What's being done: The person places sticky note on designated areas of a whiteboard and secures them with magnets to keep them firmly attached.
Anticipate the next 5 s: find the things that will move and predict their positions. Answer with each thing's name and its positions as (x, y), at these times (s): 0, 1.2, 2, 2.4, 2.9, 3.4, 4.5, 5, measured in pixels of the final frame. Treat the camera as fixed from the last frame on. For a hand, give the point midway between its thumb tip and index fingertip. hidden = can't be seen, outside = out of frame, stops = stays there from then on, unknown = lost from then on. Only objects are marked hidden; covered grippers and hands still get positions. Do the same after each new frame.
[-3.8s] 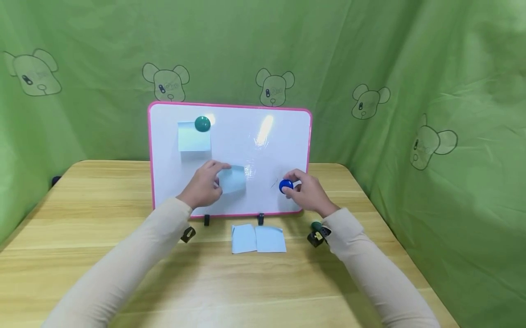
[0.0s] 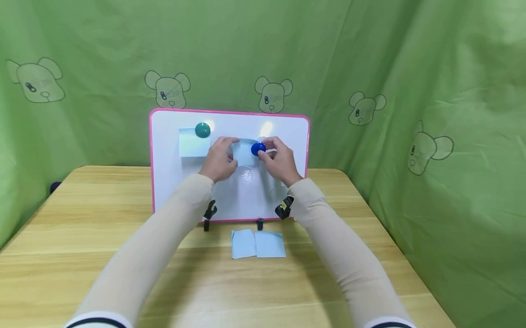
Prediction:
round blue magnet: (258, 149) (251, 136) (252, 132) stops
left hand: (252, 150) (251, 144) (251, 144) (251, 144) (251, 145) (252, 146) (250, 169) (250, 176)
right hand: (273, 148) (267, 135) (268, 129) (268, 131) (270, 132) (270, 136) (288, 164) (302, 178)

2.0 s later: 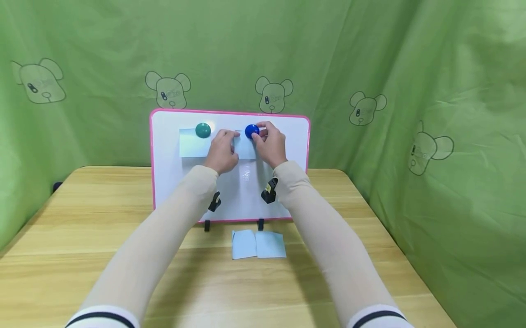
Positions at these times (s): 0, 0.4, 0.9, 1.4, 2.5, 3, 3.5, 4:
left hand: (252, 144) (252, 144) (251, 145) (252, 147) (250, 169) (250, 176) (252, 188) (256, 206)
right hand: (268, 130) (269, 131) (270, 133) (271, 136) (288, 164) (302, 178) (317, 191) (329, 203)

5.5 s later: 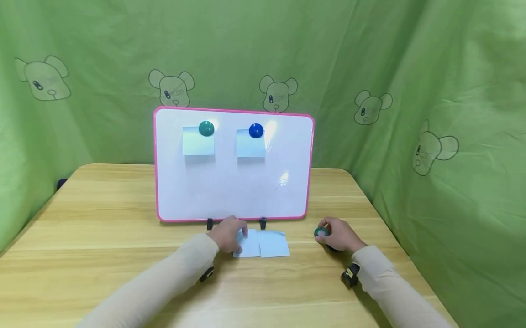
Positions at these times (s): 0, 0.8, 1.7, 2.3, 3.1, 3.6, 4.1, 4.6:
light blue sticky note: (247, 243) (246, 234) (253, 212) (252, 206) (256, 196) (260, 189) (267, 187) (272, 180)
round green magnet: (321, 233) (325, 227) (322, 223) (321, 212) (321, 197) (317, 191) (314, 184) (310, 176)
left hand: (256, 244) (254, 229) (260, 212) (261, 205) (265, 194) (269, 190) (275, 187) (281, 181)
right hand: (329, 232) (337, 224) (332, 223) (331, 211) (335, 196) (332, 190) (329, 184) (325, 177)

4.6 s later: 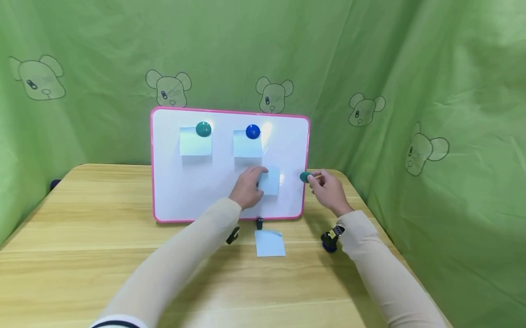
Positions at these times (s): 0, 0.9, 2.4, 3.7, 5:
light blue sticky note: (269, 180) (275, 173) (281, 162) (284, 153) (286, 150)
round green magnet: (306, 177) (295, 168) (290, 149) (290, 142) (292, 138)
left hand: (278, 181) (285, 174) (291, 162) (292, 154) (292, 152)
right hand: (321, 177) (311, 167) (305, 148) (305, 139) (307, 135)

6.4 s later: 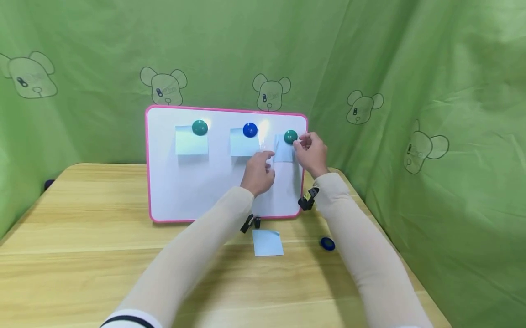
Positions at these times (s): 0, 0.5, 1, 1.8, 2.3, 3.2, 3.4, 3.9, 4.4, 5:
left hand: (287, 162) (283, 174) (280, 193) (276, 224) (277, 228) (271, 236) stops
right hand: (310, 141) (315, 159) (324, 184) (329, 222) (327, 229) (330, 239) stops

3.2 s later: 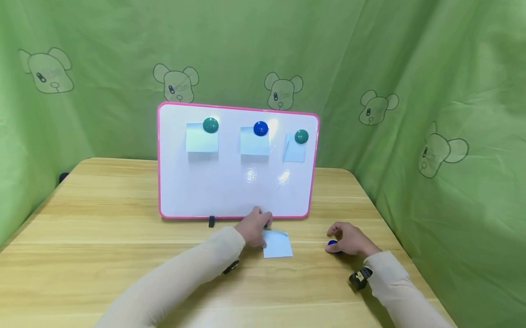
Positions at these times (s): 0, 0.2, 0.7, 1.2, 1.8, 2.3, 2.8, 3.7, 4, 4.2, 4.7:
light blue sticky note: (277, 244) (277, 244) (277, 244) (277, 245) (275, 243) (274, 236) (269, 226) (261, 216) (257, 215) (254, 213) (250, 210)
round blue magnet: (334, 246) (333, 245) (332, 245) (330, 245) (330, 242) (330, 239) (335, 232) (323, 222) (318, 219) (316, 217) (308, 213)
left hand: (279, 236) (278, 238) (282, 243) (281, 244) (281, 240) (279, 232) (277, 222) (269, 213) (266, 211) (263, 210) (258, 208)
right hand: (339, 241) (339, 242) (338, 241) (339, 244) (338, 241) (339, 234) (341, 231) (332, 218) (327, 216) (324, 215) (317, 210)

